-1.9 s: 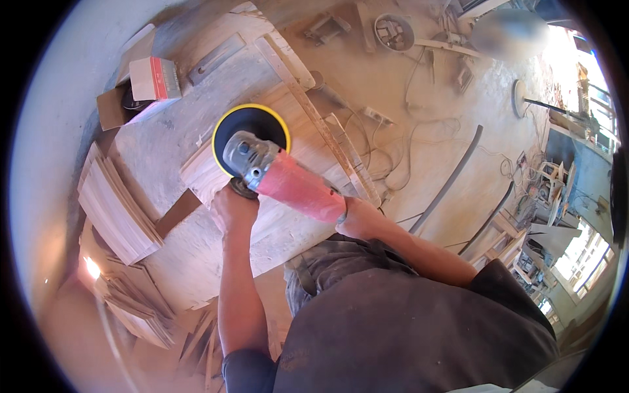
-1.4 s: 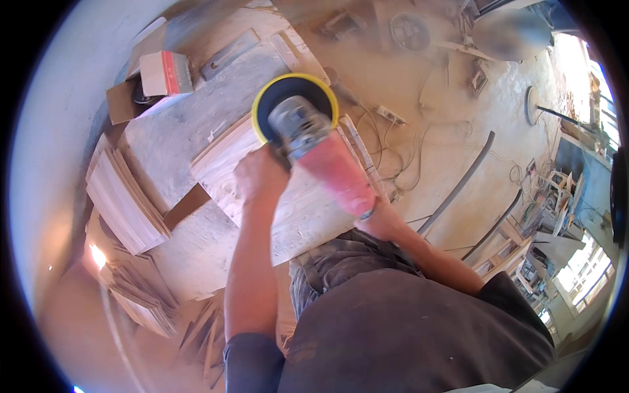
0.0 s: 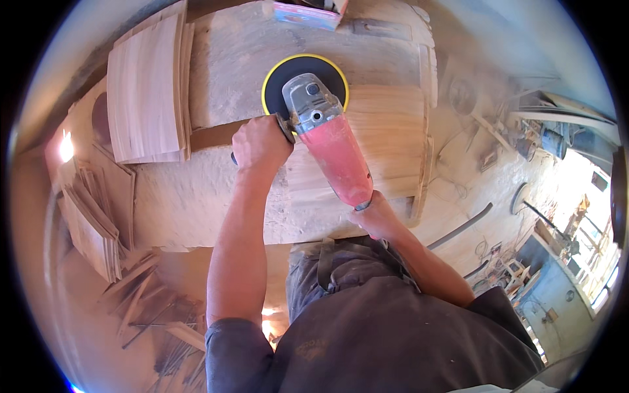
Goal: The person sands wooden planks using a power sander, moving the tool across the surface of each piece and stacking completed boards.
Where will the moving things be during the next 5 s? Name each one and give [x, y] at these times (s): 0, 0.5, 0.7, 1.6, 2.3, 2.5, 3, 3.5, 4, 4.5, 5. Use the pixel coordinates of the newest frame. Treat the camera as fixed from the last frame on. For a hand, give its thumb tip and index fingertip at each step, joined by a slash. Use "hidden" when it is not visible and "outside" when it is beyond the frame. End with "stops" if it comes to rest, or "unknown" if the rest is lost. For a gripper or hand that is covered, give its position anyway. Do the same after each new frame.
red power sander with yellow-rimmed disc: [326, 135] [331, 137] [324, 143] [342, 180] [365, 203] [342, 213] [331, 221] [410, 225] [355, 225] [408, 213] [418, 198]
left hand: [279, 134]/[278, 134] [285, 133]/[281, 132] [285, 136]/[278, 133] [316, 186]/[308, 181] [326, 206]/[322, 202] [303, 219]/[300, 215] [296, 228]/[291, 224] [382, 218]/[377, 214] [334, 228]/[327, 223] [386, 206]/[380, 199] [393, 187]/[387, 179]
right hand: [349, 212]/[358, 213] [354, 218]/[356, 216] [354, 218]/[355, 210] [382, 237]/[379, 224] [381, 260]/[382, 250] [365, 266]/[366, 256] [361, 272]/[360, 257] [400, 278]/[404, 277] [380, 273]/[378, 259] [405, 268]/[403, 256] [407, 260]/[405, 248]

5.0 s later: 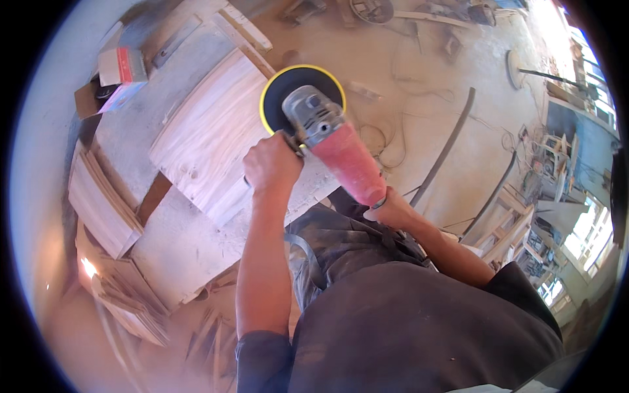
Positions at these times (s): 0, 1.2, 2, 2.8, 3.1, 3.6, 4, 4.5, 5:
red power sander with yellow-rimmed disc: [332, 141] [294, 91] [191, 151] [199, 159] [289, 91] [229, 143] [276, 173] [277, 189] [259, 212]
left hand: [287, 151]/[279, 147] [247, 101]/[242, 98] [169, 177]/[169, 176] [176, 180]/[169, 178] [236, 100]/[240, 102] [191, 167]/[193, 166] [234, 199]/[238, 198] [242, 218]/[245, 214] [245, 235]/[241, 236]
right hand: [367, 215]/[364, 201] [328, 179]/[335, 173] [261, 201]/[268, 196] [268, 202]/[266, 194] [329, 180]/[337, 179] [296, 206]/[303, 202] [338, 223]/[343, 215] [347, 224]/[347, 211] [334, 232]/[326, 216]

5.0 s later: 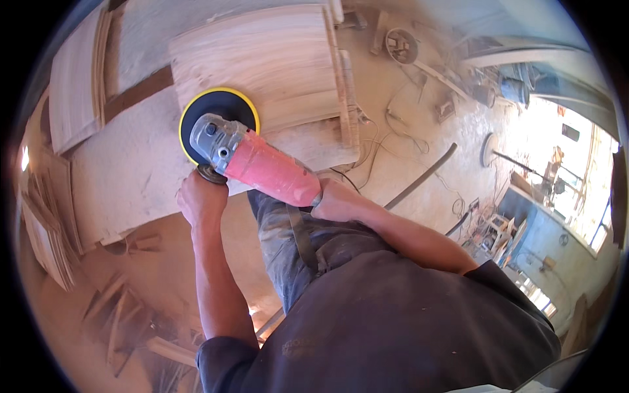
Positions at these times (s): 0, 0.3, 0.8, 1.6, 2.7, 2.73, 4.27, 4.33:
red power sander with yellow-rimmed disc: [246, 157] [334, 151] [287, 167] [349, 148] [359, 137] [362, 137] [292, 109] [264, 99]
left hand: [220, 176]/[213, 177] [293, 152]/[287, 153] [259, 180]/[248, 177] [302, 143]/[301, 144] [316, 127]/[313, 129] [317, 127]/[315, 129] [223, 102]/[226, 103] [207, 99]/[210, 99]
right hand: [315, 208]/[307, 192] [361, 219]/[363, 211] [341, 224]/[337, 209] [365, 214]/[371, 212] [364, 210]/[371, 207] [365, 210]/[371, 207] [301, 190]/[310, 193] [290, 185]/[300, 187]

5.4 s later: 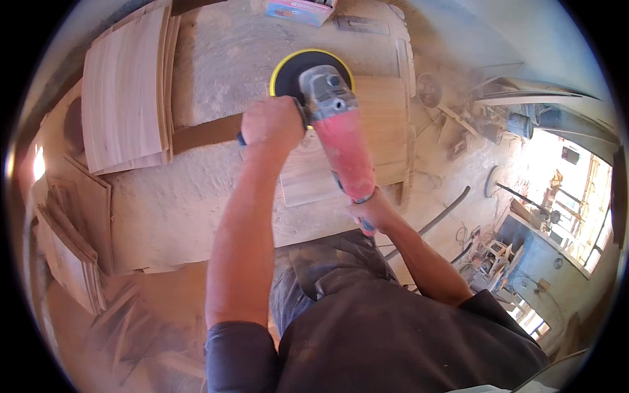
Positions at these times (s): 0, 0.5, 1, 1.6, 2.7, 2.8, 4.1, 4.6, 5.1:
red power sander with yellow-rimmed disc: [337, 125] [323, 140] [410, 142] [403, 136] [322, 141] [340, 155] [306, 221] [398, 210] [372, 165]
left hand: [289, 118]/[286, 118] [297, 139]/[288, 133] [385, 123]/[377, 120] [379, 122]/[371, 119] [278, 147]/[270, 142] [291, 159]/[285, 153] [285, 234]/[276, 230] [375, 208]/[367, 206] [343, 167]/[333, 161]
right hand: [348, 210]/[357, 212] [355, 214]/[354, 202] [398, 214]/[397, 210] [400, 209]/[400, 206] [349, 222]/[355, 221] [356, 231]/[363, 230] [366, 255]/[360, 246] [407, 260]/[404, 251] [393, 237]/[387, 230]

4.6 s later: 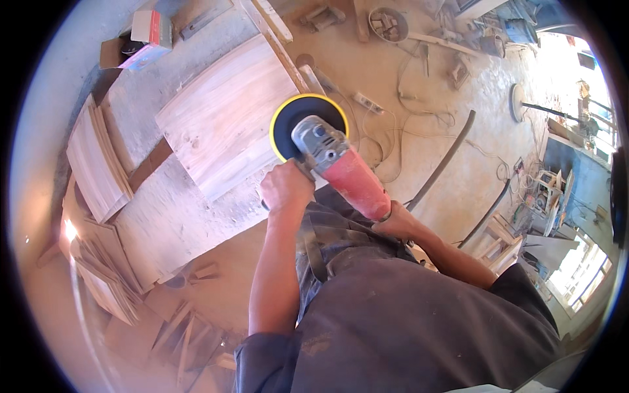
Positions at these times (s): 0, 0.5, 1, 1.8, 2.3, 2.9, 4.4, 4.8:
red power sander with yellow-rimmed disc: [338, 166] [276, 130] [334, 138] [332, 146] [295, 69] [194, 166] [253, 291] [248, 288]
light wooden panel: [234, 116] [234, 116] [234, 116] [234, 116] [234, 116] [234, 116] [223, 172] [185, 119]
left hand: [299, 174]/[294, 174] [247, 145]/[238, 144] [288, 134]/[280, 130] [288, 132]/[282, 131] [248, 77]/[243, 76] [176, 191]/[173, 186] [274, 323]/[276, 325] [265, 318]/[266, 321]
right hand: [373, 225]/[373, 213] [334, 201]/[332, 193] [353, 212]/[352, 205] [341, 214]/[344, 207] [322, 156]/[329, 151] [259, 207]/[262, 200] [236, 133]/[228, 120] [223, 132]/[216, 132]

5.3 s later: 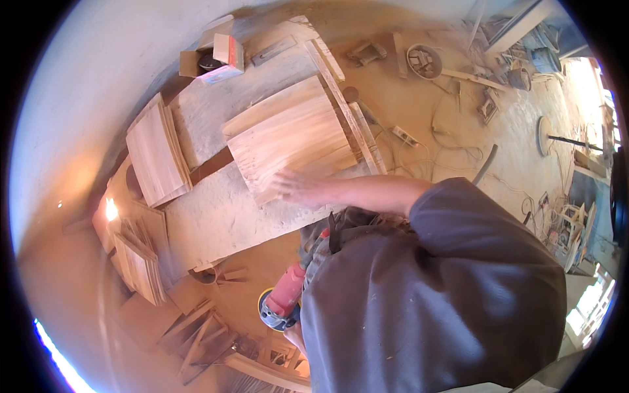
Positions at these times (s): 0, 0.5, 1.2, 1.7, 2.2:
red power sander with yellow-rimmed disc: [285, 294] [279, 298] [270, 288] [258, 271] [298, 181]
light wooden panel: [291, 147] [291, 143] [300, 130] [294, 132] [294, 132]
left hand: [286, 304]/[287, 308] [284, 307]/[285, 311] [280, 308]/[281, 312] [262, 303]/[261, 302] [271, 207]/[271, 204]
right hand: [298, 198]/[279, 193] [287, 197]/[264, 193] [277, 193]/[260, 188] [287, 225]/[275, 217] [350, 219]/[350, 205]

